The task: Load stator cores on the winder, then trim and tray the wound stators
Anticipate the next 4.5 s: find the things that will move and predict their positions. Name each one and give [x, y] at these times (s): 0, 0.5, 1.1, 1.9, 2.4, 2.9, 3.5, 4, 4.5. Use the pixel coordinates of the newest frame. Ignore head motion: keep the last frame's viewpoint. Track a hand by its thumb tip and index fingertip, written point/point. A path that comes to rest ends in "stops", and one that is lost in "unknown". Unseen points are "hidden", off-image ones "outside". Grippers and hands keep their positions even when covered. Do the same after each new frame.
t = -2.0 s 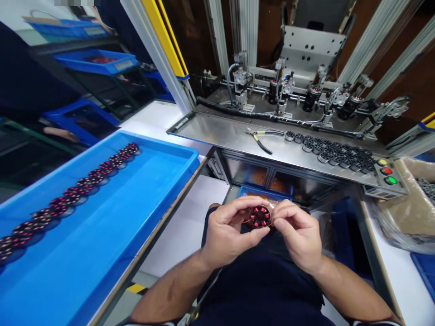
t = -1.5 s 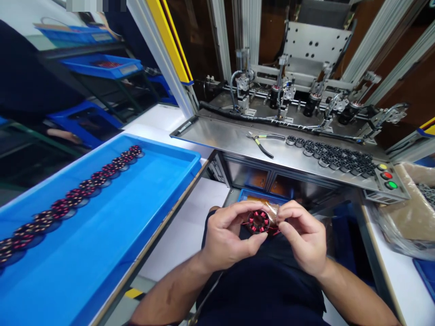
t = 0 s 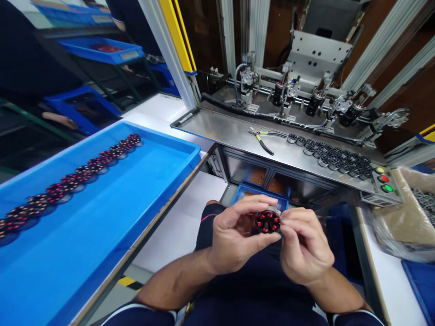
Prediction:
stator with red wire windings: [268, 222] [271, 214] [271, 209] [277, 218] [274, 217] [273, 216] [277, 221] [276, 214] [270, 231]
left hand: [281, 241]/[269, 212] [264, 231]/[276, 206] [253, 224]/[263, 215] [271, 227]/[275, 216] [277, 235]/[269, 207] [264, 233]/[264, 223] [275, 230]/[273, 215] [276, 231]/[270, 212] [249, 193]/[275, 230]
right hand: [285, 226]/[279, 226] [286, 215]/[281, 220] [289, 207]/[284, 217] [291, 225]/[285, 228] [283, 210]/[282, 230] [284, 209]/[281, 224] [291, 234]/[298, 214] [291, 220]/[286, 224] [288, 234]/[280, 236]

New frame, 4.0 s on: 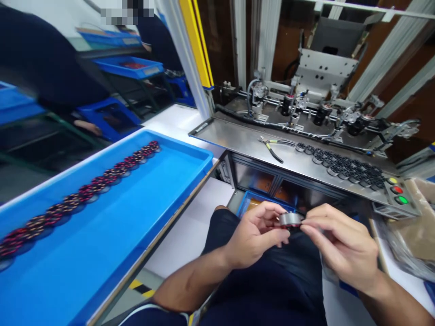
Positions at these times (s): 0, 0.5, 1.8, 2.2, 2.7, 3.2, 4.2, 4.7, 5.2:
stator with red wire windings: [291, 221] [285, 237] [298, 233] [299, 219] [299, 219] [297, 213] [299, 221] [287, 214] [285, 224]
left hand: [291, 237]/[284, 219] [265, 200]/[289, 237] [270, 206]/[284, 210] [296, 239]/[288, 207] [290, 218]/[306, 222] [297, 231]/[289, 204] [301, 243]/[293, 204] [285, 216]/[301, 205] [286, 235]/[296, 220]
right hand: [305, 227]/[302, 231] [303, 240]/[296, 242] [317, 220]/[315, 231] [321, 215]/[317, 227] [321, 217]/[321, 228] [316, 210]/[315, 220] [292, 229]/[302, 213] [297, 222]/[300, 225] [307, 228]/[312, 219]

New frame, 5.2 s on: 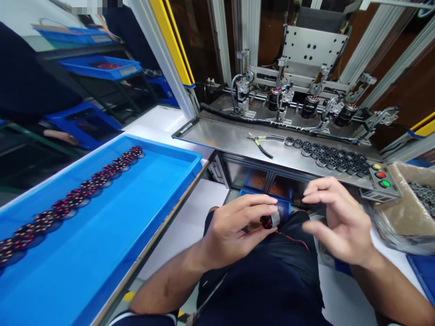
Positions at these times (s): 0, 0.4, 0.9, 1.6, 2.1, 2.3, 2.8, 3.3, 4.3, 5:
stator with red wire windings: [271, 218] [262, 212] [266, 213] [235, 193] [225, 160] [221, 158] [237, 156] [239, 161] [239, 164] [258, 184]
green and black wire cutters: [260, 142] [260, 142] [260, 142] [260, 142] [257, 144] [272, 137] [260, 193] [257, 190] [258, 191] [274, 208]
left hand: [274, 229]/[281, 213] [270, 227]/[267, 203] [273, 230]/[269, 203] [240, 201]/[236, 183] [223, 158]/[227, 156] [222, 154]/[225, 154] [240, 161]/[238, 152] [243, 167]/[241, 154] [240, 169]/[241, 159] [256, 194]/[260, 183]
right hand: [293, 219]/[297, 210] [297, 220]/[297, 216] [282, 215]/[282, 221] [259, 153]/[265, 136] [260, 147]/[260, 142] [277, 146]/[265, 142] [259, 209]/[255, 182] [259, 205]/[250, 177] [263, 207]/[252, 177] [276, 223]/[270, 191]

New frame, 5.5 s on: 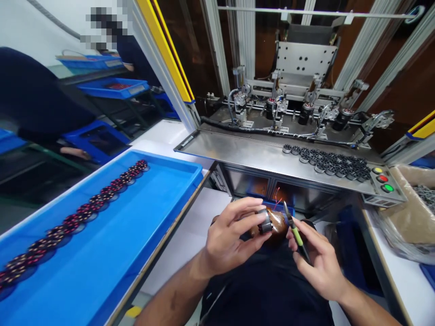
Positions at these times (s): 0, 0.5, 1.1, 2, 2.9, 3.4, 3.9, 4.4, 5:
stator with red wire windings: [264, 221] [266, 216] [260, 215] [261, 210] [247, 210] [250, 210] [230, 211] [153, 180] [148, 165]
green and black wire cutters: [296, 235] [296, 253] [286, 244] [295, 229] [293, 232] [291, 231] [288, 227] [242, 149] [221, 147]
left hand: [264, 231]/[266, 218] [260, 222]/[266, 213] [257, 225]/[253, 209] [260, 223]/[251, 200] [238, 220]/[241, 187] [241, 221]/[241, 187] [220, 224]/[219, 191] [153, 172]/[150, 172] [152, 162]/[145, 161]
right hand: [293, 251]/[288, 220] [307, 292]/[296, 241] [293, 277]/[285, 231] [293, 249]/[286, 216] [294, 253]/[288, 224] [294, 254]/[286, 224] [292, 248]/[285, 223] [248, 159]/[242, 147] [223, 150]/[224, 141]

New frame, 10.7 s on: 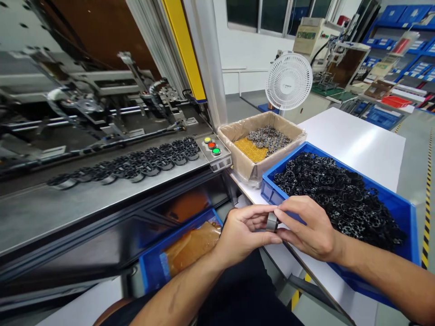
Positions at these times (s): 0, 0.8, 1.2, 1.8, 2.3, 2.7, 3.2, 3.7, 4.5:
bare steel stator core: [271, 222] [266, 211] [264, 207] [274, 221] [273, 220] [273, 221] [274, 223] [273, 226] [271, 224]
black plastic insulator cap: [277, 224] [260, 213] [259, 209] [268, 221] [267, 221] [267, 221] [268, 222] [268, 225] hidden
black plastic insulator cap: hidden [312, 192] [303, 183] [281, 221] [281, 221] [280, 222] [281, 224] [280, 229] [276, 228]
left hand: [284, 247]/[280, 211] [272, 221]/[272, 198] [274, 221]/[272, 196] [286, 243]/[281, 207] [286, 245]/[281, 209] [287, 246]/[282, 210] [286, 248]/[282, 210] [285, 251]/[283, 213] [273, 236]/[284, 211]
right hand: [279, 234]/[272, 219] [307, 198]/[306, 193] [304, 191]/[300, 175] [287, 224]/[278, 214] [286, 227]/[278, 214] [286, 231]/[278, 219] [285, 234]/[278, 217] [285, 241]/[277, 221] [279, 231]/[272, 212]

